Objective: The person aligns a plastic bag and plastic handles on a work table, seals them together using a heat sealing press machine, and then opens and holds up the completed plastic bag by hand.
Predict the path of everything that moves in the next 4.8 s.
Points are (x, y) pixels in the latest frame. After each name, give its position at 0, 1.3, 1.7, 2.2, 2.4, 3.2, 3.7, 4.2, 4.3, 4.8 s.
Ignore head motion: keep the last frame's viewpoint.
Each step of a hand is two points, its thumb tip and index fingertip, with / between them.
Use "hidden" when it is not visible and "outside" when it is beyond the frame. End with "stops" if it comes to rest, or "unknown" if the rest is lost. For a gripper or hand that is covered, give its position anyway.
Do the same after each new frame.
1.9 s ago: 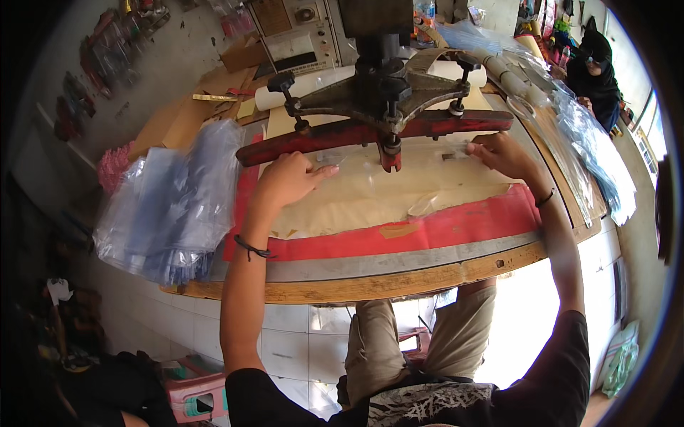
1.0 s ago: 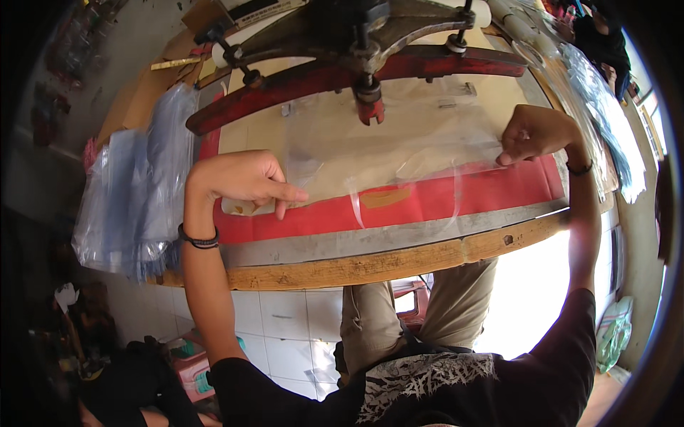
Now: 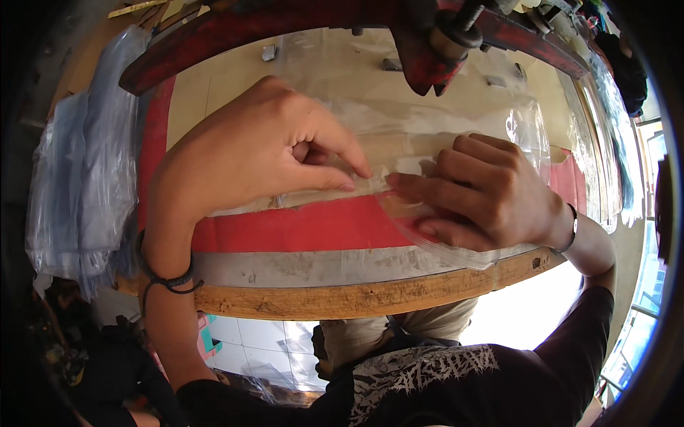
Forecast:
left hand: (339, 185)/(353, 167) (320, 168)/(363, 168) (326, 167)/(344, 167) (321, 169)/(358, 169) (322, 167)/(361, 168) (353, 151)/(362, 110) (355, 55)/(369, 45) (362, 47)/(377, 46) (364, 47)/(379, 47) (356, 81)/(371, 71)
right hand: (427, 227)/(406, 186) (422, 228)/(392, 183) (431, 229)/(401, 190) (435, 229)/(406, 190) (434, 228)/(405, 189) (437, 223)/(403, 190) (432, 213)/(407, 187) (435, 204)/(410, 182) stops

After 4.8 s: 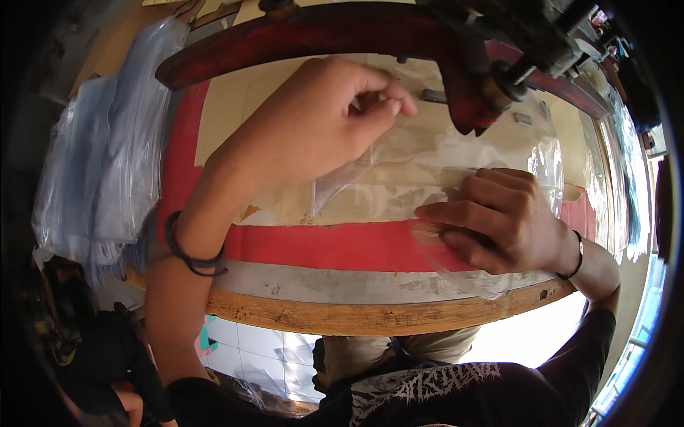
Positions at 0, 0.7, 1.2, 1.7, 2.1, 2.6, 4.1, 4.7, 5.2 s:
clear plastic bag with handles: (438, 152) (443, 154) (454, 143) (451, 156) (451, 153) (452, 148) (448, 150) (456, 140) (473, 139)
left hand: (394, 111)/(408, 101) (379, 112)/(377, 77) (369, 103)/(367, 82) (388, 225)/(373, 172) (381, 216)/(380, 171) (389, 215)/(401, 181) (405, 169)/(394, 167) (336, 111)/(314, 132) (338, 140)/(327, 139)
right hand: (456, 236)/(437, 211) (455, 238)/(435, 211) (449, 239)/(428, 216) (459, 238)/(442, 218) (469, 235)/(458, 213) (465, 221)/(461, 188) (478, 171)/(480, 165) (558, 143)/(548, 149) (551, 139)/(548, 147)

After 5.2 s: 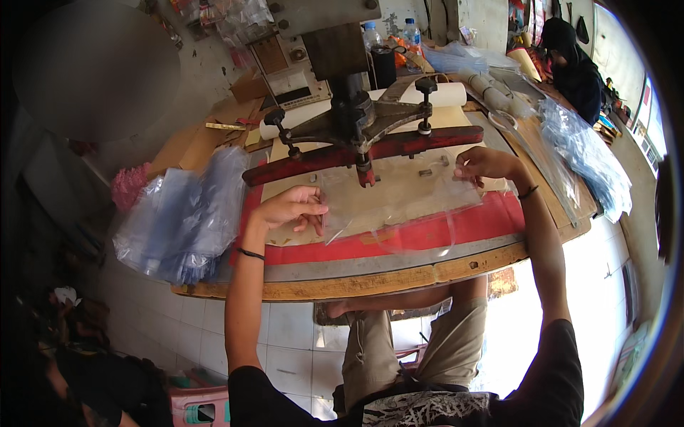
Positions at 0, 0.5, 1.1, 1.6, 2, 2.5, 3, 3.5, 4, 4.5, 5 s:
clear plastic bag with handles: (395, 194) (392, 234) (399, 239) (385, 250) (389, 244) (395, 254) (395, 257) (390, 259) (395, 261) (395, 256) (401, 259)
left hand: (326, 207)/(323, 209) (299, 251)/(290, 250) (328, 202)/(325, 203) (352, 205)/(332, 207) (377, 206)/(344, 202) (377, 205)/(350, 209) (371, 199)/(352, 205) (367, 200)/(352, 205) (366, 199)/(360, 195) (373, 199)/(359, 200) (372, 195)/(360, 194)
right hand: (455, 174)/(464, 181) (475, 215)/(477, 218) (452, 197)/(472, 201) (412, 238)/(425, 226) (399, 233)/(424, 221) (401, 219)/(421, 219) (395, 210)/(419, 211) (393, 212)/(416, 210) (396, 211)/(422, 212) stops

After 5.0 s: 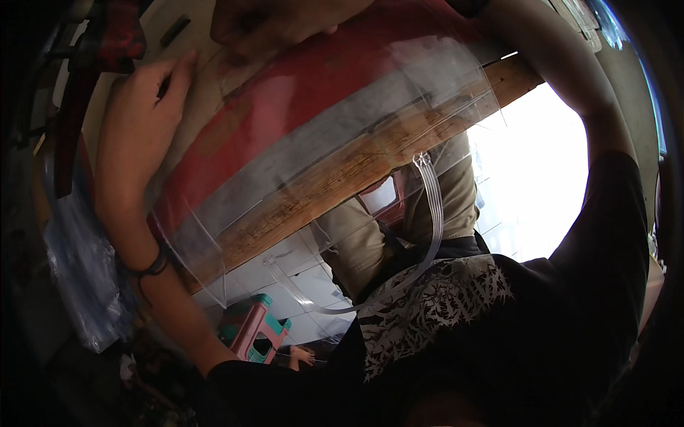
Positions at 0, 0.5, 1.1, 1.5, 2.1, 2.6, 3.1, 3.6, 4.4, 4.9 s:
clear plastic bag with handles: (299, 133) (284, 135) (290, 140) (277, 134) (287, 105) (263, 141) (269, 235) outside outside (315, 306)
left hand: (187, 60)/(178, 68) (188, 64)/(178, 90) (185, 69)/(182, 63) (190, 63)/(179, 90) (211, 54)/(200, 70) (282, 268)/(218, 198) (246, 320)/(199, 349) unknown
right hand: (234, 64)/(292, 32) (239, 60)/(283, 27) (235, 60)/(286, 32) (241, 58)/(287, 26) (258, 49)/(279, 33) (406, 126)/(380, 69) (461, 184)/(446, 143) unknown

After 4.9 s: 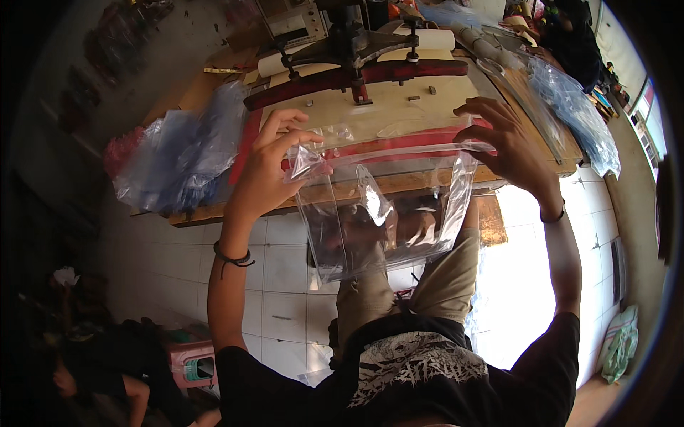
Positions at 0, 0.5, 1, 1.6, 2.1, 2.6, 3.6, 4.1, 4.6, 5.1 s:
clear plastic bag with handles: (383, 203) (401, 206) (401, 193) (385, 207) (388, 196) (383, 183) (398, 182) (392, 204) (397, 202) (405, 201)
left hand: (326, 166)/(319, 132) (328, 171)/(332, 149) (334, 159)/(329, 158) (305, 143)/(300, 145) (354, 154)/(347, 121) (367, 159)/(356, 124) (323, 176)/(319, 168) (298, 160)/(305, 177) (346, 149)/(324, 133) (375, 171)/(375, 145)
right hand: (467, 148)/(462, 135) (460, 157)/(453, 144) (462, 152)/(462, 145) (449, 126)/(451, 118) (438, 132)/(441, 123) (435, 145)/(440, 142) (463, 159)/(461, 137) (453, 144)/(462, 135) (440, 128)/(454, 114) (392, 172)/(390, 139)

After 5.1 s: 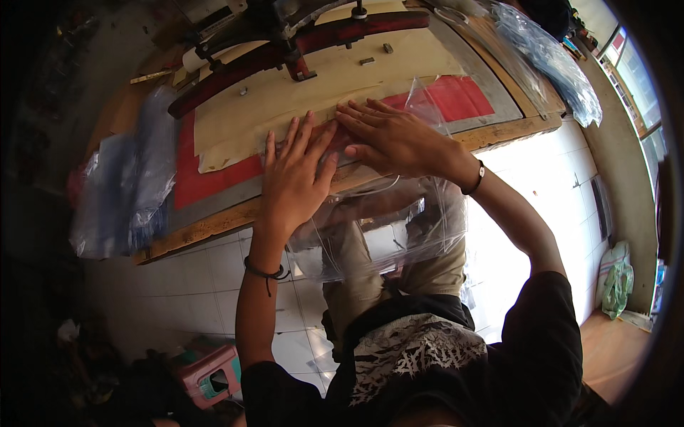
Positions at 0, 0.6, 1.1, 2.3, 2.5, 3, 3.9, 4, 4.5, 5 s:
clear plastic bag with handles: (374, 187) (371, 184) (372, 186) (468, 123) (472, 127) (477, 177) (492, 185) (501, 196) (497, 160) (451, 173)
left hand: (332, 158)/(327, 126) (300, 154)/(298, 131) (307, 142)/(309, 127) (448, 242)/(414, 224) (436, 228)/(405, 208) (431, 214)/(404, 186) (425, 224)/(422, 213) (428, 228)/(425, 205) (406, 214)/(406, 210) (397, 210)/(394, 199)
right hand: (353, 158)/(344, 115) (384, 121)/(385, 92) (413, 109)/(424, 98) (451, 200)/(446, 190) (435, 197)/(414, 209) (507, 232)/(482, 206) (497, 209)/(495, 206) (505, 212)/(504, 203) (522, 190)/(515, 185) (519, 199)/(517, 181)

